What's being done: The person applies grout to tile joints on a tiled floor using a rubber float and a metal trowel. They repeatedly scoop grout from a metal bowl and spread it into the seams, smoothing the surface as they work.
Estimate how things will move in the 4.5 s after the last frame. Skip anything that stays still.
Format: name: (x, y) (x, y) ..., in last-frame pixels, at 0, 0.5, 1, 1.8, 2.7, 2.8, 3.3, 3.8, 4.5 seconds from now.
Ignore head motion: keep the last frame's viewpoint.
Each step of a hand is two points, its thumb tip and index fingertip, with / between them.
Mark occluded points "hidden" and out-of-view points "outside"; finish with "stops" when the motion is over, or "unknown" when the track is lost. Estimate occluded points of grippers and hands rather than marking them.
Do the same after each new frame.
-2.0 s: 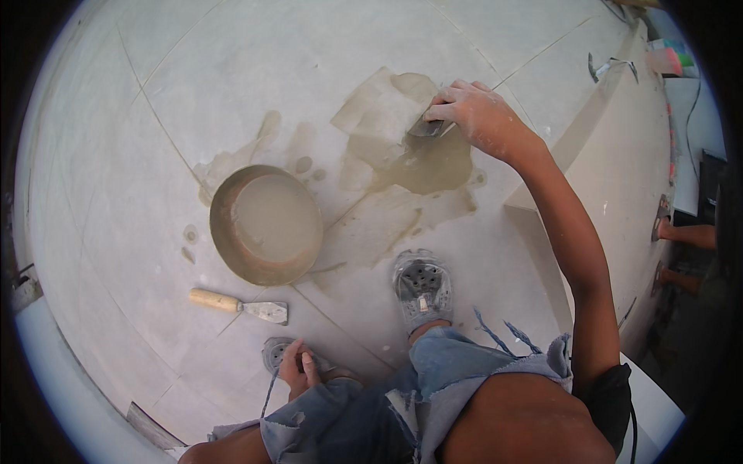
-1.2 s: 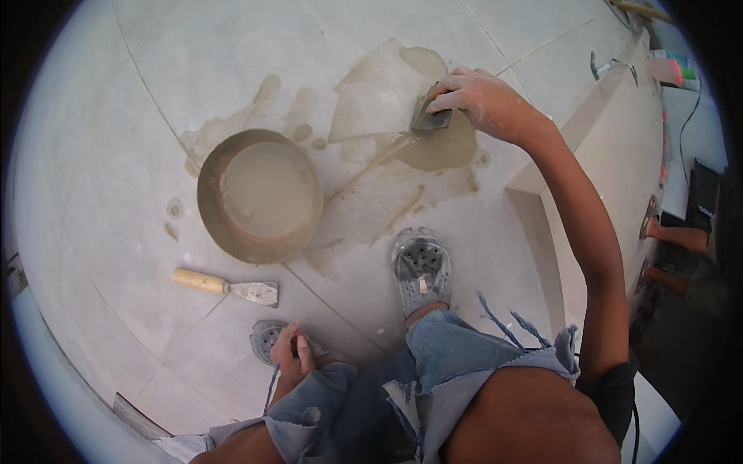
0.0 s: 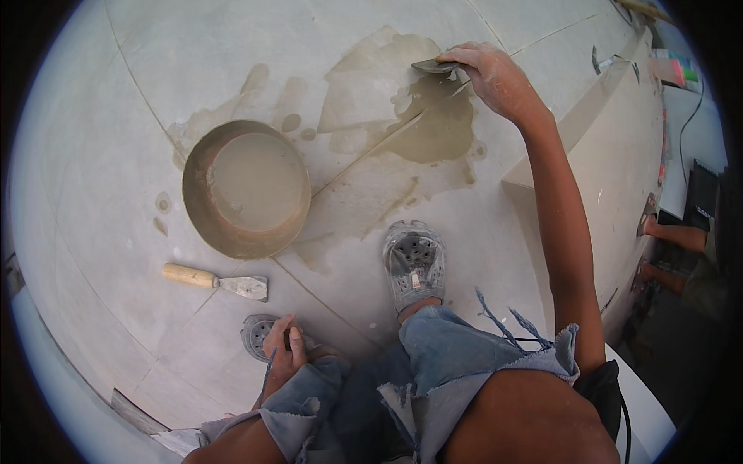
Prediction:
dark gray rubber grout float: (434, 67) (451, 113) (461, 187) (453, 153) (443, 124) (432, 89) (407, 82) (454, 79) (396, 187)
left hand: (293, 329)/(291, 315) (293, 329)/(291, 315) (290, 329)/(289, 315) (289, 328)/(288, 314) (289, 328)/(289, 314) (290, 328)/(289, 313) (289, 327)/(288, 312) (311, 292)/(305, 269) (324, 267)/(324, 251)
right hand: (463, 64)/(447, 57) (489, 120)/(463, 105) (485, 209)/(464, 188) (474, 174)/(455, 154) (475, 139)/(447, 119) (471, 103)/(440, 82) (441, 80)/(412, 76) (485, 89)/(462, 73) (409, 212)/(390, 183)

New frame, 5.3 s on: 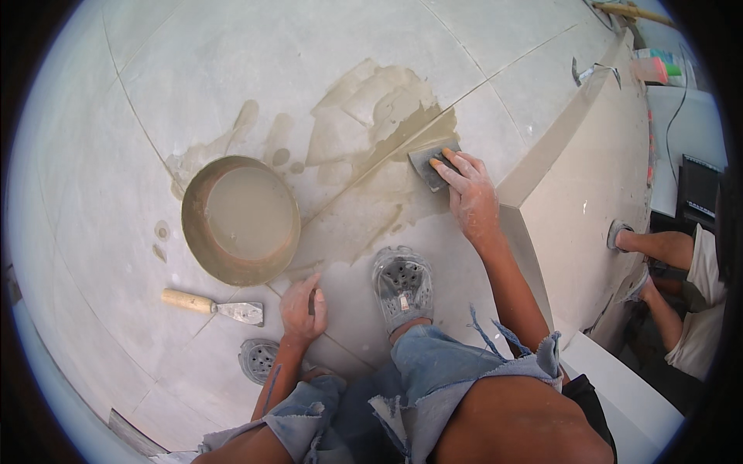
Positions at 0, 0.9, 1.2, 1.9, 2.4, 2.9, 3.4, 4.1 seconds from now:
dark gray rubber grout float: (435, 165) (416, 115) (458, 136) (437, 148) (426, 138) (412, 150) (428, 186) (374, 110)
right hand: (454, 181)/(435, 162) (447, 112)/(418, 111) (486, 141)/(461, 128) (468, 158)/(440, 140) (446, 145)/(436, 128) (437, 173)/(419, 152) (447, 208)/(426, 188) (405, 113)/(379, 107)

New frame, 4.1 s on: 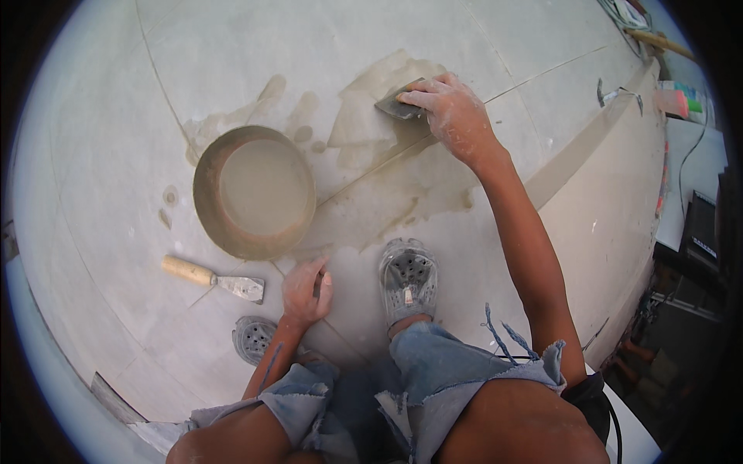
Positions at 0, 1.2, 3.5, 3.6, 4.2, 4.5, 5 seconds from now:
dark gray rubber grout float: (402, 101) (453, 131) (470, 184) (469, 182) (475, 157) (468, 128) (440, 130)
right hand: (433, 108)/(408, 98) (484, 131)/(461, 122) (487, 197)/(468, 177) (487, 198)/(468, 177) (495, 169)/(474, 149) (492, 138)/(469, 120) (471, 129)/(446, 123)

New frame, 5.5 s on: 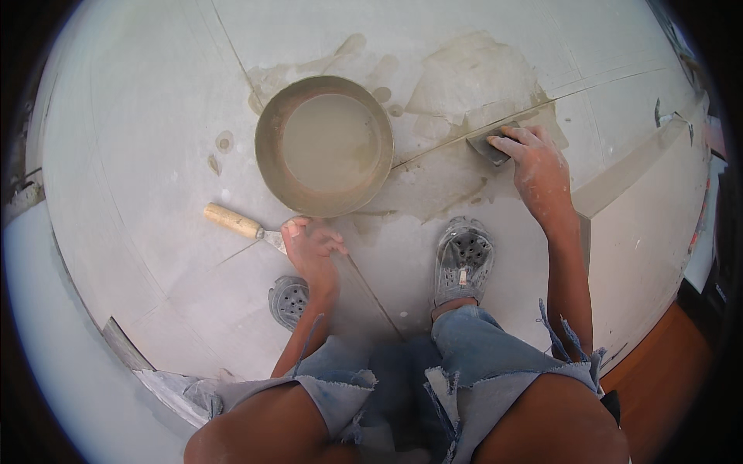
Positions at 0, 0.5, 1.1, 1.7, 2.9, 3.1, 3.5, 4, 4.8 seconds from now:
dark gray rubber grout float: (493, 143) (430, 137) (344, 143) (345, 157) (353, 196) (363, 185) (363, 186) (372, 184) (389, 156)
round metal grout bowl: (324, 146) (327, 145) (345, 162) (362, 179) (372, 195) (373, 191) (384, 198) (378, 196) (390, 177)
left hand: (293, 222)/(308, 218) (300, 192)/(302, 196) (342, 218)/(319, 184) (359, 231)/(318, 183) (337, 238)/(323, 191) (340, 237)/(324, 190) (349, 242)/(330, 197) (349, 245)/(328, 195) (350, 220)/(332, 169)
right hand: (517, 151)/(496, 135) (446, 151)/(432, 115) (362, 161)/(359, 147) (368, 183)/(355, 152) (375, 213)/(358, 190) (385, 202)/(369, 183) (390, 202)/(361, 181) (405, 205)/(379, 178) (413, 187)/(397, 157)

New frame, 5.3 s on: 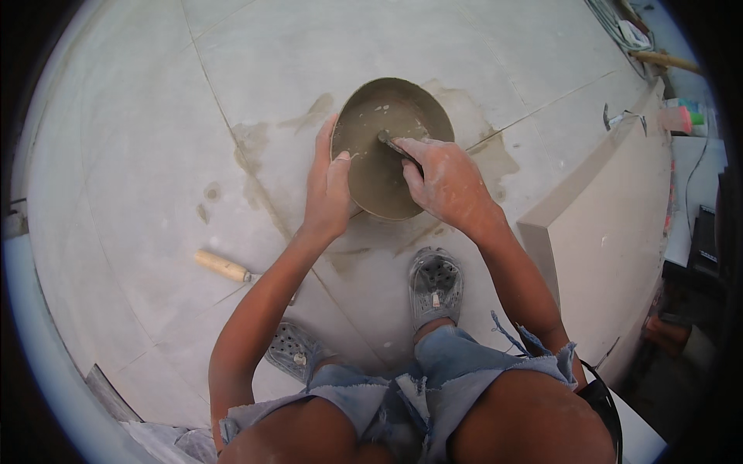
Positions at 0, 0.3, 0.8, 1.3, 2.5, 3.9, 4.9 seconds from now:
dark gray rubber grout float: (397, 147) (436, 116) (485, 104) (494, 124) (488, 145) (499, 143) (414, 99)
round metal grout bowl: (391, 147) (427, 120) (447, 107) (469, 112) (489, 118) (497, 122) (263, 149)
left hand: (344, 158)/(338, 116) (386, 110)/(385, 74) (425, 92)/(415, 56) (451, 99)/(440, 57) (469, 126)/(471, 67) (480, 140)/(471, 73) (214, 189)/(226, 180)
right hand: (412, 159)/(404, 141) (443, 122)/(438, 104) (490, 111)/(488, 97) (501, 132)/(498, 111) (492, 153)/(494, 131) (495, 155)/(493, 138) (442, 98)/(423, 94)

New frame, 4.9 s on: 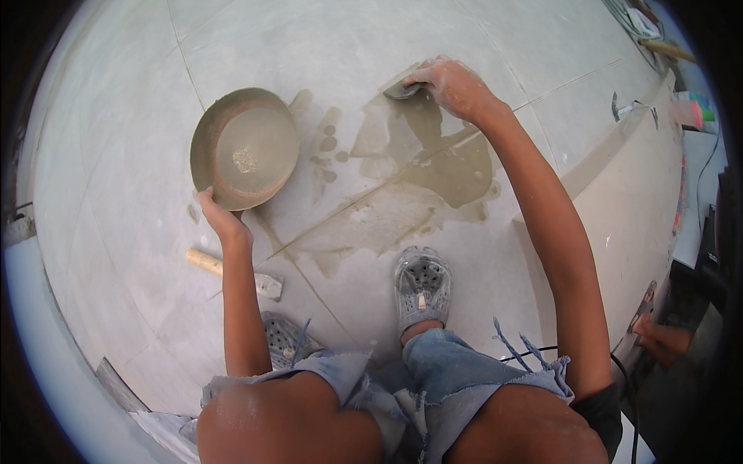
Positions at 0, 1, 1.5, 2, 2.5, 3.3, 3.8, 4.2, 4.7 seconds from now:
dark gray rubber grout float: (403, 88) (483, 178) (458, 235) (462, 178) (446, 140) (455, 136) (413, 159) (466, 204) (477, 236)
round metal grout bowl: (245, 148) (257, 163) stops
left hand: (204, 188)/(216, 178) (212, 226)/(214, 209) (266, 334)/(263, 320) (271, 342)/(267, 329) (312, 346)/(306, 331) (306, 329)/(306, 319) stops
right hand: (433, 86)/(412, 82) (504, 196)/(486, 173) (471, 256)/(458, 236) (478, 193)/(463, 171) (472, 142)/(450, 135) (486, 148)/(465, 135) (443, 176)/(416, 160) (488, 222)/(465, 203) (490, 259)/(475, 236)

